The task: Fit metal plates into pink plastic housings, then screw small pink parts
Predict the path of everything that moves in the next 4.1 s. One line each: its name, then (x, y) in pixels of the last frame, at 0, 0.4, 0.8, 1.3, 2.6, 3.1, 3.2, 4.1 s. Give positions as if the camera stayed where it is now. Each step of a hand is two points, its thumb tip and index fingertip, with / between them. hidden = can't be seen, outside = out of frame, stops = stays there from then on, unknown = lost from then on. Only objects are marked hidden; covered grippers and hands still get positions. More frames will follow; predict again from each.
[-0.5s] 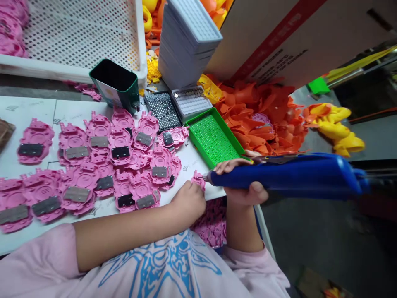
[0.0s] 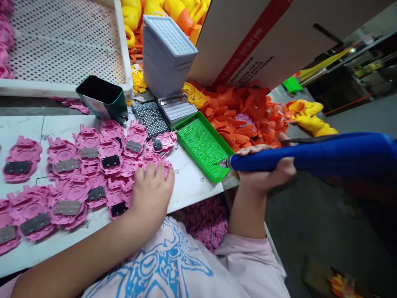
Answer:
blue electric screwdriver: (313, 157) (272, 139) (272, 139) (291, 142) (267, 168) (261, 178) (262, 179) (266, 139)
small pink plastic part: (167, 169) (166, 169) (166, 169) (191, 183) stops
left hand: (166, 183)/(170, 170) (150, 181)/(162, 166) (153, 181)/(163, 175) (196, 208)/(196, 208) (190, 208)/(192, 208) stops
right hand: (292, 158)/(272, 147) (257, 140)/(251, 139) (257, 140)/(248, 139) (274, 145)/(259, 141) (247, 176)/(235, 160) (231, 188)/(223, 163) (230, 191)/(223, 166) (250, 142)/(241, 140)

